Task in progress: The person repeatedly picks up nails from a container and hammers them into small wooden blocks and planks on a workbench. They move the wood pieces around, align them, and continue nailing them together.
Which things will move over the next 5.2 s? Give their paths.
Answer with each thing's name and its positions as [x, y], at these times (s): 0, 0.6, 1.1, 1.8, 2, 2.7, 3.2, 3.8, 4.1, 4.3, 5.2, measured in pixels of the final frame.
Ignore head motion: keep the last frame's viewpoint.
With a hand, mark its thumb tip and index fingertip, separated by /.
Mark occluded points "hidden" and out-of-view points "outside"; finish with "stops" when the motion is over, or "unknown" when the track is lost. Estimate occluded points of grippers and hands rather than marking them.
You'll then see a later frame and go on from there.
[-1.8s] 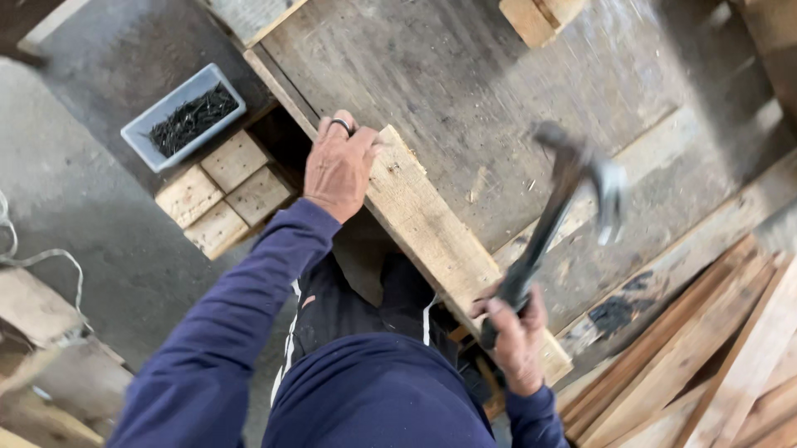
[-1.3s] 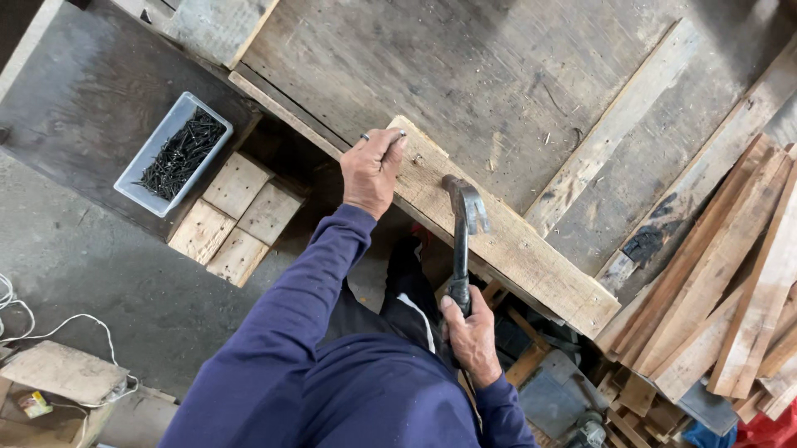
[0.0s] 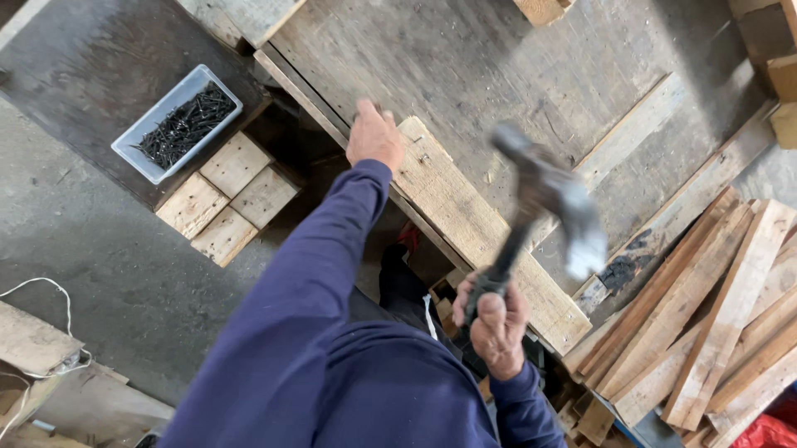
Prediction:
claw hammer with black grip: [513, 249] [686, 391] [716, 403] [443, 221] [531, 206] [523, 173] [511, 117] hidden hidden hidden [516, 137]
pale plank with three nailed blocks: [479, 234] [478, 223] [482, 232] [490, 235] [487, 229] [487, 225] [498, 175] stops
handful of dark nails: hidden hidden hidden hidden hidden hidden hidden hidden [165, 122] [164, 117] [228, 152]
left hand: [382, 103]/[372, 101] [380, 114]/[365, 109] [382, 112]/[371, 108] [382, 105]/[371, 102] [381, 108]/[371, 105] [384, 103]/[371, 101] [371, 118]/[366, 111] [171, 129]/[162, 121] [172, 125]/[163, 116] [151, 114]/[148, 108] [222, 136]/[244, 139]
right hand: [492, 300]/[475, 281] [566, 336]/[532, 293] [674, 405]/[648, 327] [448, 243]/[440, 252] [506, 261]/[492, 252] [512, 218]/[515, 221] [508, 171]/[524, 149] [149, 117]/[137, 99] [137, 103]/[136, 96] [146, 92]/[150, 91] [224, 149]/[215, 112]

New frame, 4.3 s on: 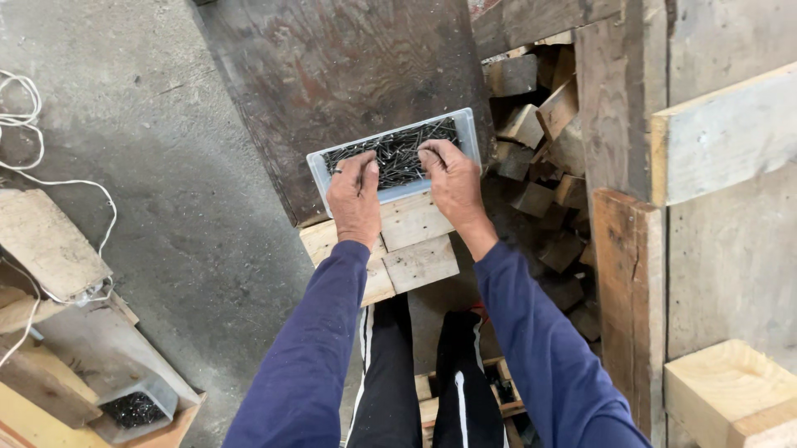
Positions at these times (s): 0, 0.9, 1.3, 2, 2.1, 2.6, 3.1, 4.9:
pale plank with three nailed blocks: [735, 398] [735, 398] [735, 398] [735, 398] [735, 398] outside outside outside
handful of dark nails: [398, 164] [494, 288] [671, 406] [721, 445] [700, 426] [712, 415] [694, 412] [756, 333]
left hand: [381, 151]/[379, 138] [490, 258]/[495, 253] [679, 390]/[677, 395] [736, 436]/[728, 438] [729, 414]/[719, 413] [718, 435]/[727, 424] [692, 429]/[707, 424] [779, 341]/[745, 324]
right hand: [404, 133]/[404, 130] [512, 304]/[529, 252] outside outside outside outside outside outside

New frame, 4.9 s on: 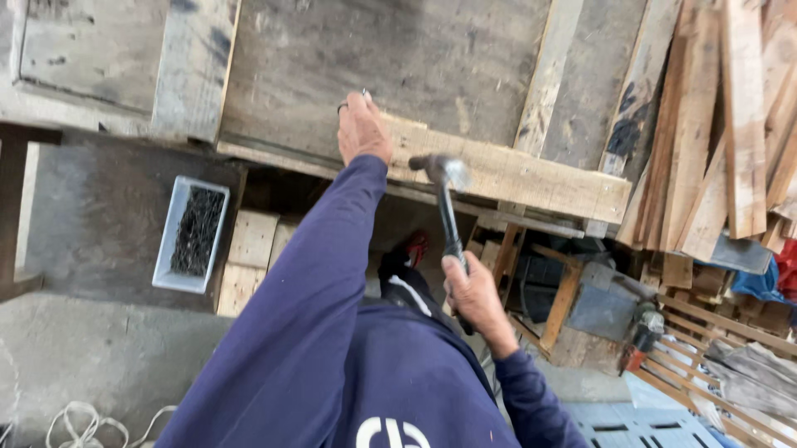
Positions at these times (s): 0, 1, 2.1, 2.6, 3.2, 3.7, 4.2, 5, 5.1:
claw hammer with black grip: [450, 234] [446, 221] [499, 113] stops
pale plank with three nailed blocks: [496, 172] [487, 172] [475, 185] [496, 170] [543, 66] [590, 22] outside outside outside
handful of dark nails: [366, 98] hidden hidden hidden hidden hidden hidden hidden [486, 104]
left hand: [369, 91]/[364, 98] [368, 87]/[367, 97] [407, 200]/[417, 216] [423, 156]/[424, 161] [458, 66]/[458, 84] outside outside [471, 55]/[483, 64] [463, 83]/[476, 90]
right hand: [453, 258]/[453, 261] [443, 252]/[439, 262] [497, 181]/[493, 149] [586, 165]/[590, 175] [560, 112]/[605, 52] [583, 55]/outside outside [510, 67]/[499, 41] [506, 101]/[493, 75]

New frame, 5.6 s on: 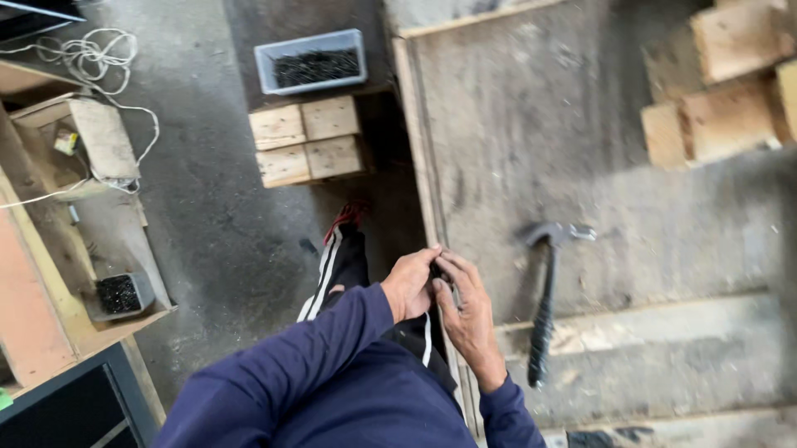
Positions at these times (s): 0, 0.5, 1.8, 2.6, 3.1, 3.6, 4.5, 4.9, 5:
handful of dark nails: [437, 270] [301, 70] hidden hidden hidden hidden hidden hidden hidden
pale yellow wooden block: [283, 165] [283, 165] [284, 172] [272, 176] [404, 241] [471, 239] hidden hidden hidden
pale greyish wooden block: [334, 157] [334, 157] [337, 167] [339, 193] [438, 336] [472, 312] hidden hidden hidden
left hand: [440, 237]/[450, 246] [313, 51]/[313, 52] [265, 155]/[287, 165] [256, 197]/[262, 180] [368, 216]/[379, 206] [452, 261]/[482, 226] [293, 157]/[290, 167] [296, 160]/[282, 171] [307, 172]/[307, 190]
right hand: [438, 280]/[438, 256] [327, 131]/[330, 124] [361, 127]/[357, 137] [355, 182]/[374, 183] [444, 361]/[469, 359] [433, 326]/[492, 334] [326, 119]/[354, 113] [327, 131]/[353, 125] [330, 132]/[355, 125]

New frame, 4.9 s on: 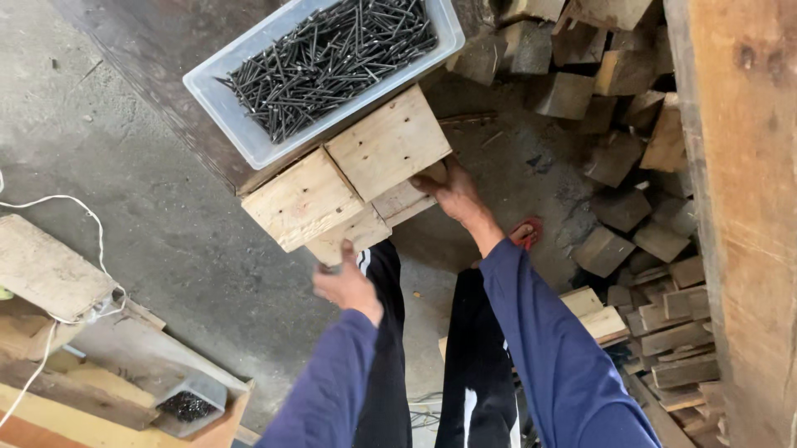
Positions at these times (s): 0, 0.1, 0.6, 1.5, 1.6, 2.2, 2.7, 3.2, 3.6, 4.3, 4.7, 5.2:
pale wooden block with nail holes: [405, 197] [409, 195] [503, 313] outside outside outside outside outside stops
left hand: [340, 223]/[320, 240] [364, 229]/[368, 247] [520, 398]/[513, 283] outside outside outside [747, 393]/outside [748, 319]/outside outside outside outside outside
right hand: [385, 163]/[411, 121] [393, 164]/[418, 121] [598, 367]/[582, 290] outside outside outside outside outside outside outside outside outside

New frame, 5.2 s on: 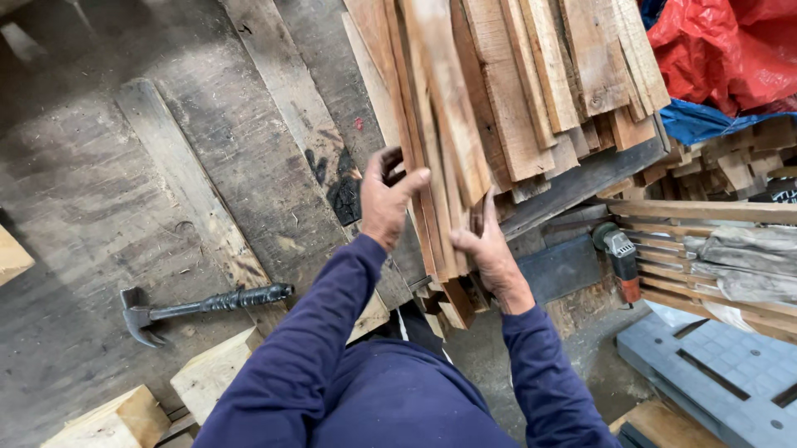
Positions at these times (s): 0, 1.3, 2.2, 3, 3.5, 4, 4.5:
weathered grey plank with split end: [430, 137] [408, 133] [443, 167] [540, 190] [301, 166] [230, 302] [237, 350]
orange-brown plank: [413, 137] [388, 132] [336, 147] [472, 67] [373, 120] stops
whitish plank with cracked tan end: [451, 87] [484, 114] [484, 114] [484, 114] [484, 114] [484, 114] hidden
light tan rough-sawn plank: [446, 143] [520, 81] [535, 44] [535, 44] [535, 44] [535, 44] hidden
left hand: [429, 172]/[406, 147] [413, 164]/[379, 130] [382, 219]/[314, 178] [435, 137]/[417, 61] [264, 155]/[259, 146] [196, 340]/[200, 335] [197, 391]/[208, 395]
right hand: [453, 235]/[491, 189] [500, 159]/[525, 124] [470, 236]/[427, 224] [534, 261]/[483, 222] [420, 245]/[419, 223] [399, 238]/[395, 225] [364, 288]/[362, 270]

